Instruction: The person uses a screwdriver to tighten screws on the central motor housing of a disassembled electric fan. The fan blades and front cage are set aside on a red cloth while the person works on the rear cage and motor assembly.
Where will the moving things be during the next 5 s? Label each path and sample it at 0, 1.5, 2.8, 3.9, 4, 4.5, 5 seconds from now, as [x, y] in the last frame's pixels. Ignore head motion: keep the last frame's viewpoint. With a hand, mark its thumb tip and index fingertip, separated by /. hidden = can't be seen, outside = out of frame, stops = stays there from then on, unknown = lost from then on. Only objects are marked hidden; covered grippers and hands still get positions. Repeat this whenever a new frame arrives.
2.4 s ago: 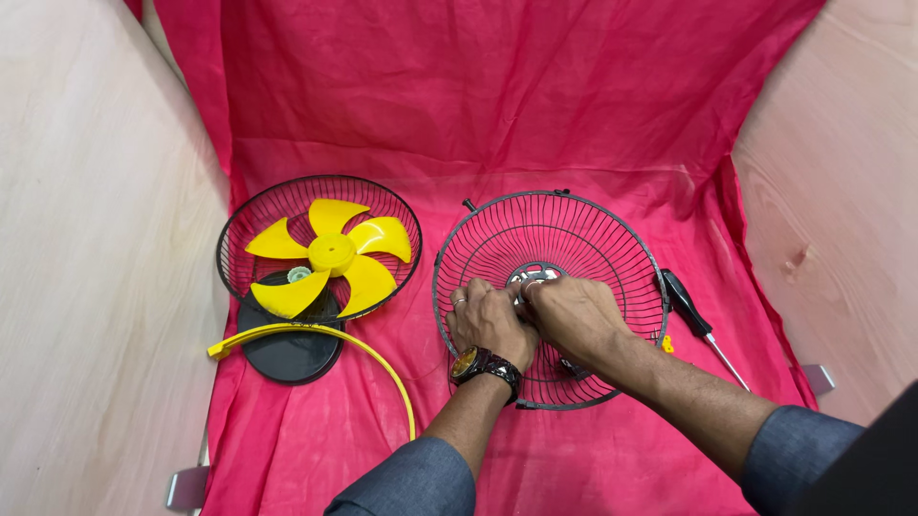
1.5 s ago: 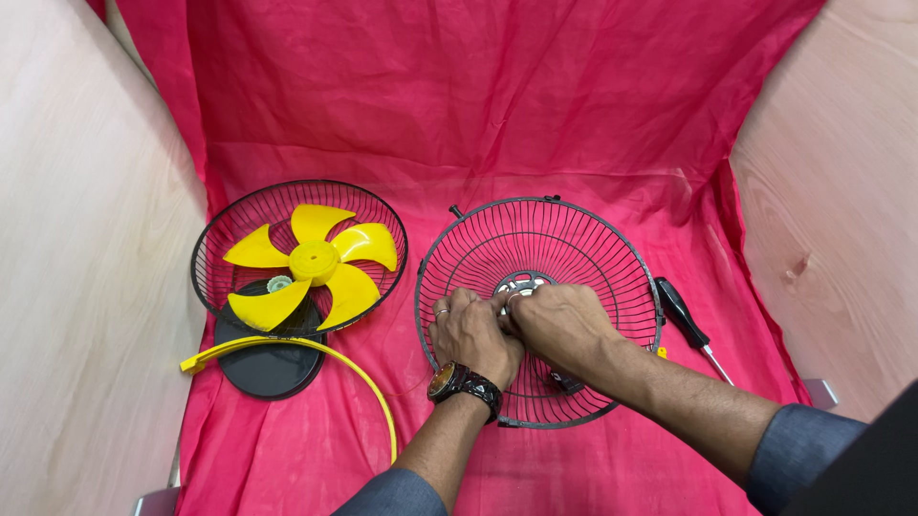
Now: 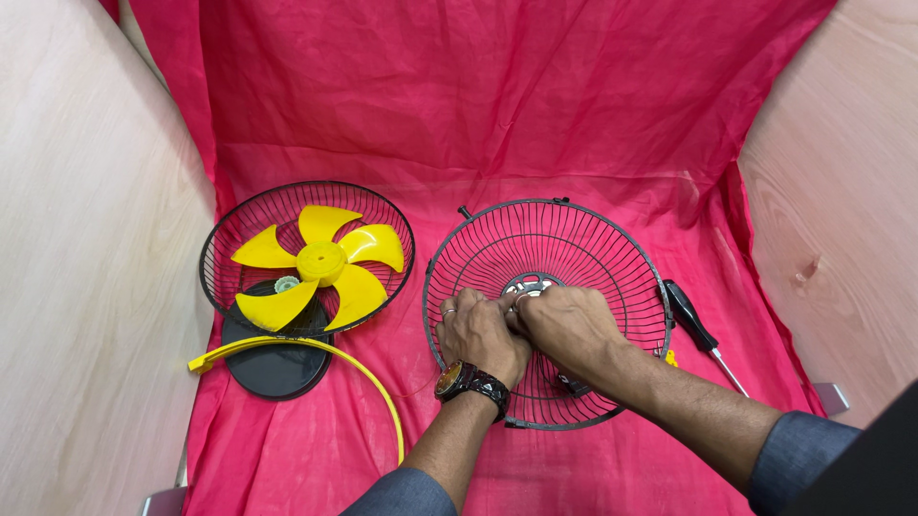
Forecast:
left hand: [510, 324]/[516, 296] [511, 316]/[506, 313] stops

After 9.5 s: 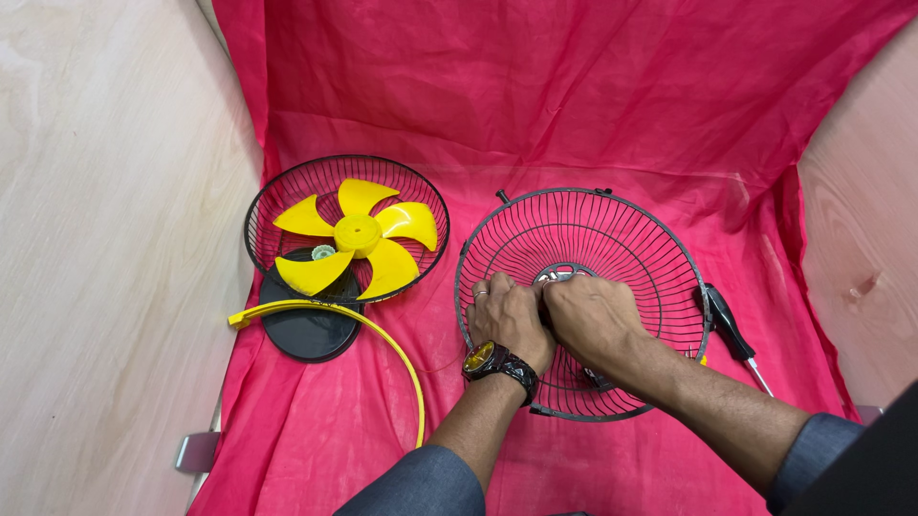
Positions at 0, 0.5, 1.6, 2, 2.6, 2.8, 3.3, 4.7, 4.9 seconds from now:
left hand: [537, 313]/[539, 297] [538, 319]/[540, 301] [545, 329]/[544, 298] [543, 322]/[544, 287] [543, 316]/[547, 284] [541, 321]/[546, 293] [543, 324]/[546, 290] [541, 325]/[545, 290] [543, 316]/[548, 283]

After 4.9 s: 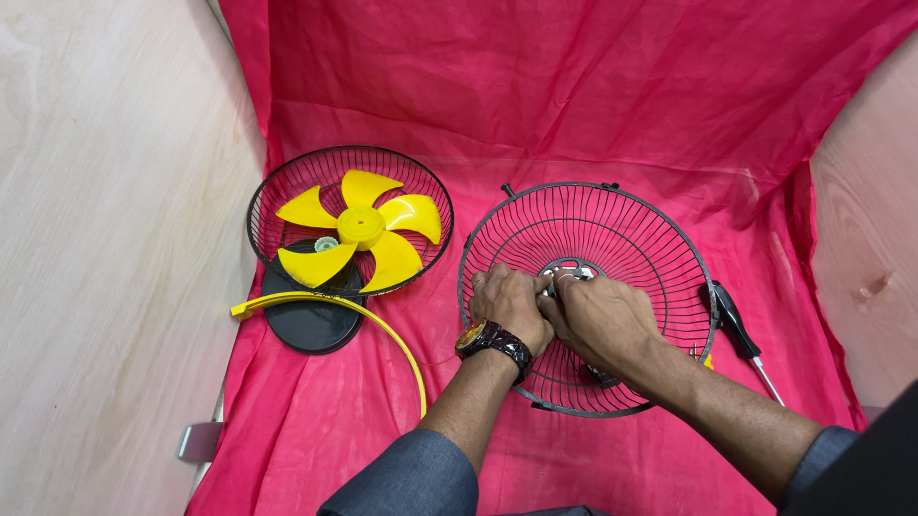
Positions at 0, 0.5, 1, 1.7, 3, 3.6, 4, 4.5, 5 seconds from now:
black-handled screwdriver: [747, 348] [747, 348] [747, 348] [747, 348] [802, 313] [823, 245] [688, 287] [626, 281] [617, 275]
left hand: [545, 309]/[550, 277] [542, 311]/[549, 276] [544, 315]/[545, 280] [568, 339]/[547, 282] stops
right hand: [545, 301]/[571, 301] [546, 302]/[570, 305] [546, 301]/[571, 308] [733, 263]/[744, 278] [779, 313]/[795, 293] [799, 252]/outside [657, 275]/[811, 201] [601, 273]/[698, 191] [595, 271]/[687, 182]

